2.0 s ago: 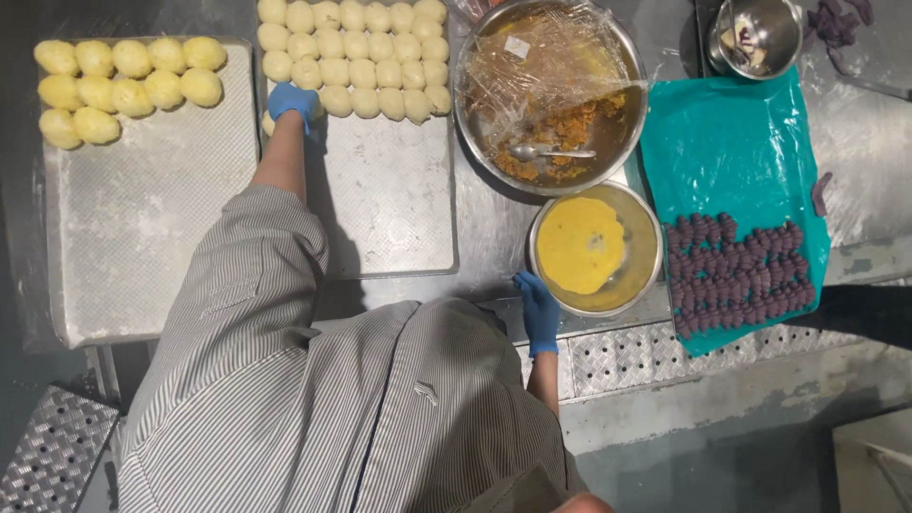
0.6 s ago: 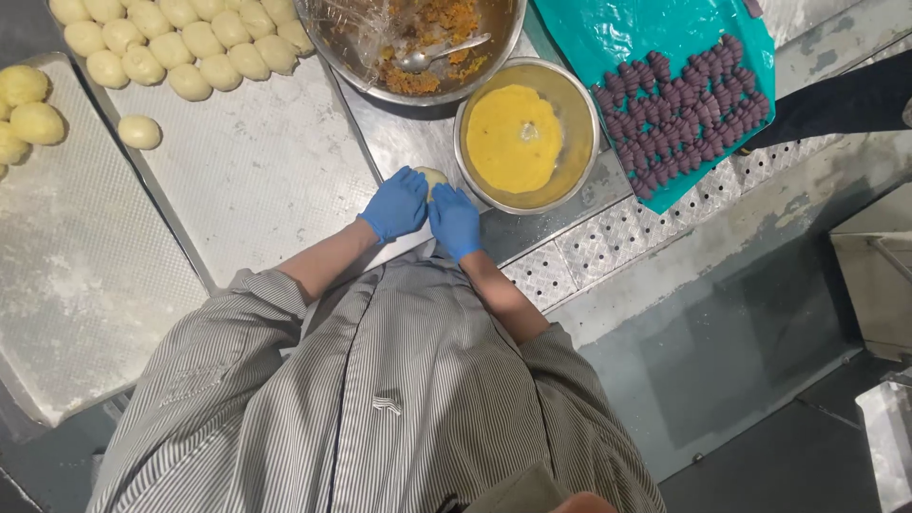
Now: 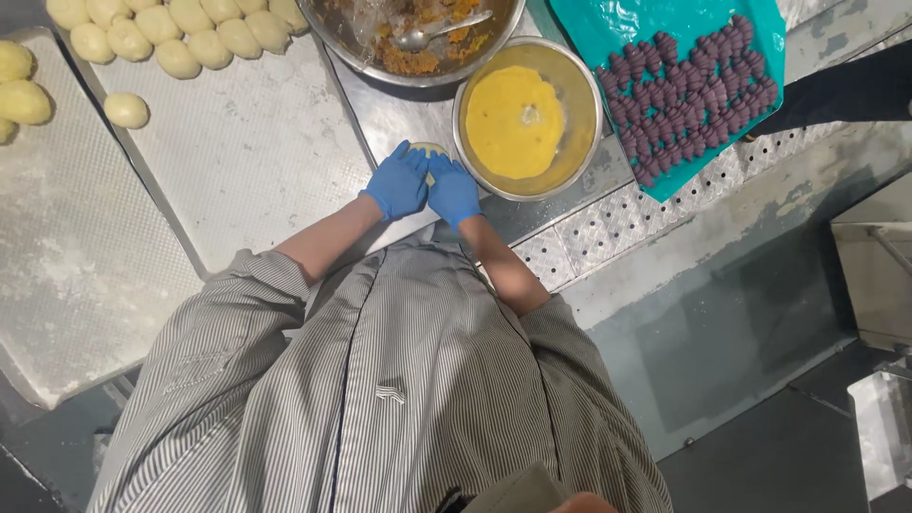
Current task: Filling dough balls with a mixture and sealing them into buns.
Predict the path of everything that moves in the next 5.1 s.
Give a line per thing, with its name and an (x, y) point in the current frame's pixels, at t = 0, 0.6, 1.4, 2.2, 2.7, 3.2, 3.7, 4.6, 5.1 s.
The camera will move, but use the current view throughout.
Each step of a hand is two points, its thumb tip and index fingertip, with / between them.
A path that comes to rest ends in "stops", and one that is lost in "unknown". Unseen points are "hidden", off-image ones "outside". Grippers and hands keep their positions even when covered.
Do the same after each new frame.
pale dough ball: (426, 157) (422, 174) (426, 159) (426, 157) (419, 156) (426, 148) (421, 169) (423, 153) (335, 132)
left hand: (422, 188)/(424, 157) (423, 186)/(433, 138) (418, 216)/(420, 175) (413, 173)/(408, 133) (412, 191)/(401, 151) (425, 140)/(406, 143) (420, 158)/(417, 155) (409, 163)/(433, 126) (328, 148)/(339, 108)
right hand: (437, 186)/(427, 157) (429, 169)/(428, 137) (430, 206)/(426, 165) (427, 172)/(440, 136) (417, 193)/(431, 153) (415, 215)/(430, 169) (428, 170)/(435, 132) (438, 121)/(433, 115) (462, 14)/(464, 4)

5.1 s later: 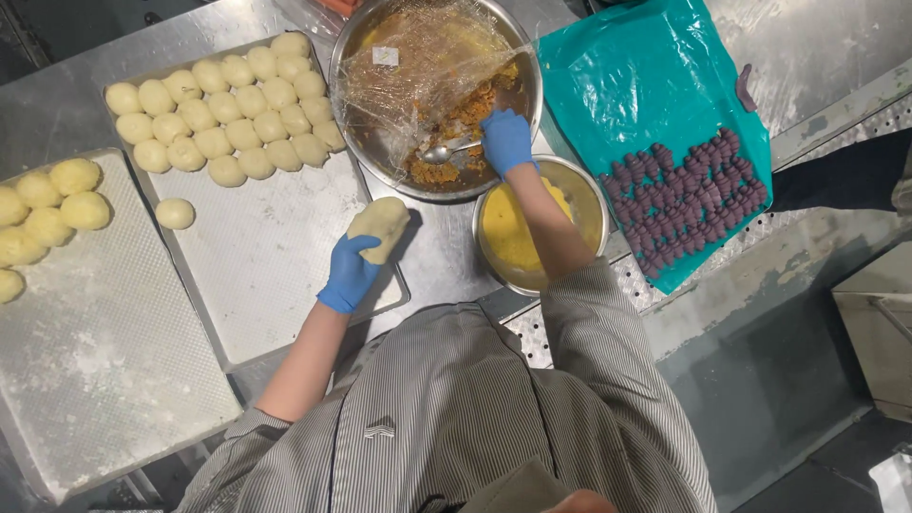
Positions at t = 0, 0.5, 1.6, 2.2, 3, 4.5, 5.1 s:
pale dough ball: (378, 229) (381, 225) (364, 229) (370, 232) (431, 160) (356, 197) (352, 202)
metal spoon: (453, 150) (466, 139) (480, 135) (466, 154) (450, 157) (441, 147) (432, 152)
left hand: (372, 243)/(381, 209) (371, 239)/(384, 205) (351, 241)/(365, 212) (353, 242)/(368, 217) (401, 157)/(422, 139) (332, 204)/(352, 176) (327, 209)/(347, 182)
right hand: (481, 129)/(482, 123) (488, 148)/(483, 143) (501, 137)/(499, 132) (482, 151)/(480, 147) (483, 170)/(475, 154) (471, 154)/(467, 148) (450, 158)/(442, 150)

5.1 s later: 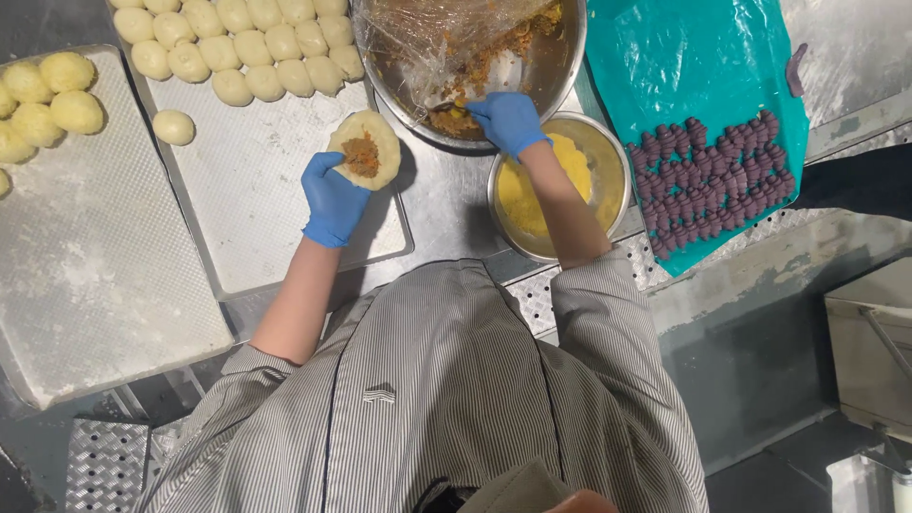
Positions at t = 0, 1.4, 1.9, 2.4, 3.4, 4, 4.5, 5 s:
pale dough ball: (363, 151) (449, 93) (435, 99) (408, 116) (426, 83) (435, 111) (486, 161) (508, 185)
metal spoon: (456, 107) (465, 104) (457, 105) (469, 121) (506, 93) (501, 93) (527, 101) (527, 101)
left hand: (335, 156)/(360, 128) (424, 87)/(448, 53) (414, 94)/(436, 57) (402, 119)/(408, 76) (419, 87)/(427, 42) (440, 124)/(437, 65) (491, 173)/(501, 120) (518, 188)/(524, 142)
right hand: (474, 116)/(467, 106) (491, 148)/(493, 125) (487, 154)/(486, 133) (486, 122)/(487, 122) (514, 119)/(520, 99) (498, 122)/(510, 98) (517, 182)/(523, 162) (532, 197)/(549, 169)

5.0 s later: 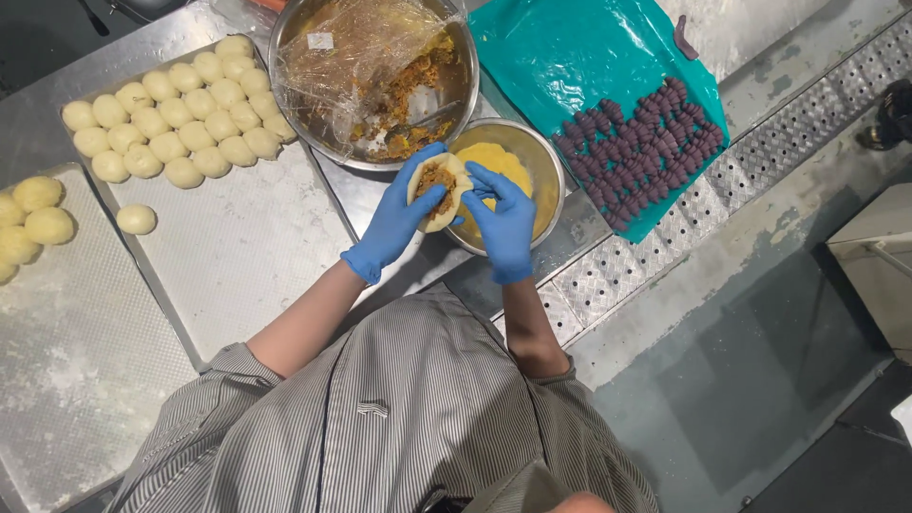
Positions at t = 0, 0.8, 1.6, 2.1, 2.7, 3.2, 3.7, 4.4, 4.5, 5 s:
pale dough ball: (437, 191) (448, 207) (451, 208) (456, 200) (464, 195) (474, 208) (488, 210) (478, 224) stops
left hand: (442, 189)/(440, 150) (457, 202)/(461, 144) (443, 213)/(459, 192) (446, 193)/(449, 182) (463, 202)/(454, 179) (470, 214)/(479, 189) (486, 207)/(492, 162) (492, 188)/(507, 204) (491, 180)/(505, 197) (486, 176)/(495, 194)
right hand: (465, 197)/(473, 168) (469, 209)/(463, 190) (480, 210)/(476, 191) (479, 207)/(486, 173) (481, 201)/(491, 171) (485, 211)/(486, 198) (496, 209)/(503, 205) (491, 223)/(494, 206) (493, 217)/(494, 199) (498, 218)/(496, 195)

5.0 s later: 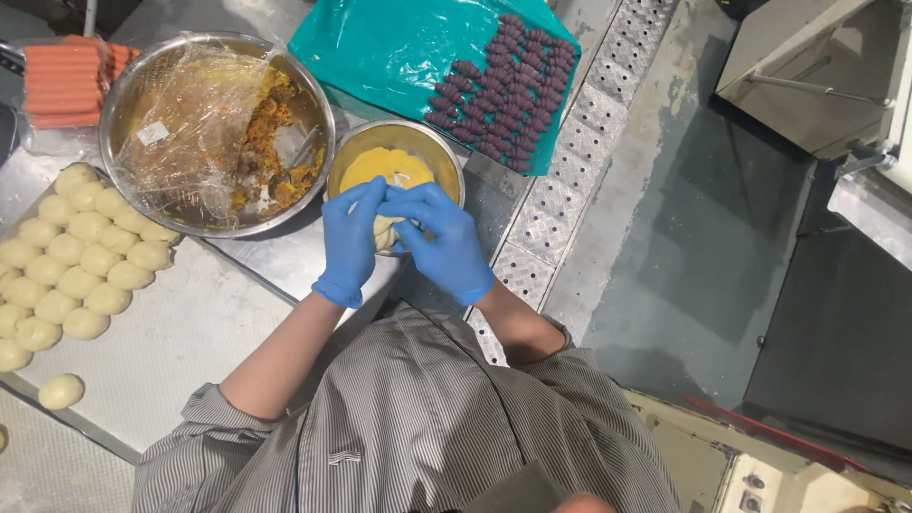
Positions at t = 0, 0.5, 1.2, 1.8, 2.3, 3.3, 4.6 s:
pale dough ball: (386, 229) (377, 225) (381, 201) (375, 182) (359, 183) (420, 159) (352, 157)
pale dough ball: (86, 322) (86, 322) (86, 322) (86, 322) (86, 322) (86, 322) outside
left hand: (376, 186)/(395, 197) (367, 174)/(400, 194) (362, 163)/(395, 163) (344, 156)/(373, 143) (365, 172)/(362, 144) (361, 251)/(354, 242) (64, 276)/(49, 284)
right hand: (401, 223)/(387, 204) (395, 234)/(376, 207) (391, 205)/(378, 187) (387, 225)/(433, 153) (382, 256)/(386, 203) (431, 149)/(426, 135) (359, 278)/(346, 271)

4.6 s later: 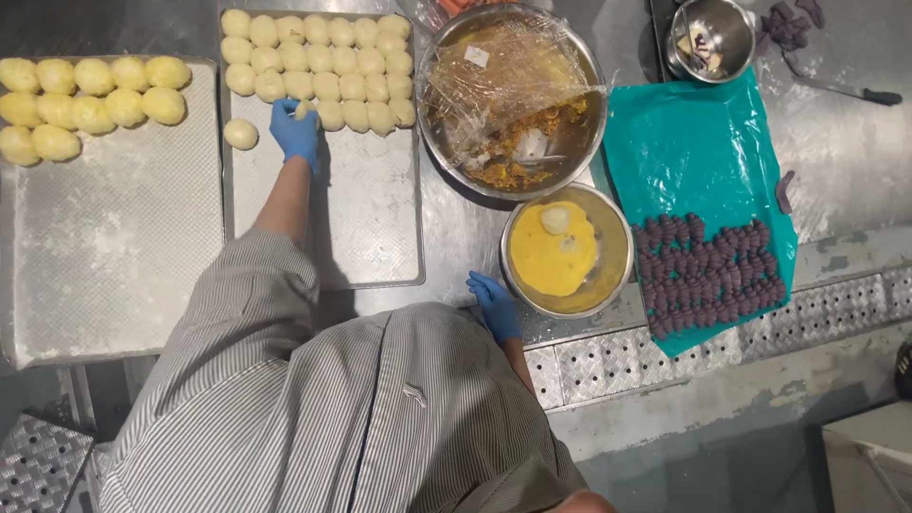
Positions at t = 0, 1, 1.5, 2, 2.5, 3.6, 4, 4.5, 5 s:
pale dough ball: (304, 111) (541, 263) (540, 256) (543, 250) (543, 236) (551, 245) (539, 235) (553, 244) (570, 250)
left hand: (313, 112)/(301, 108) (472, 280)/(481, 254) (472, 275)/(485, 245) (476, 261)/(495, 227) (471, 272)/(481, 234) (474, 262)/(484, 222) (472, 250)/(476, 219) (466, 256)/(470, 223) (489, 224)/(486, 214)
right hand: (478, 289)/(473, 275) (479, 285)/(487, 259) (483, 276)/(486, 247) (494, 267)/(495, 227) (489, 269)/(491, 234) (486, 276)/(498, 247) (473, 245)/(485, 214) (473, 273)/(503, 242) (469, 294)/(483, 263)

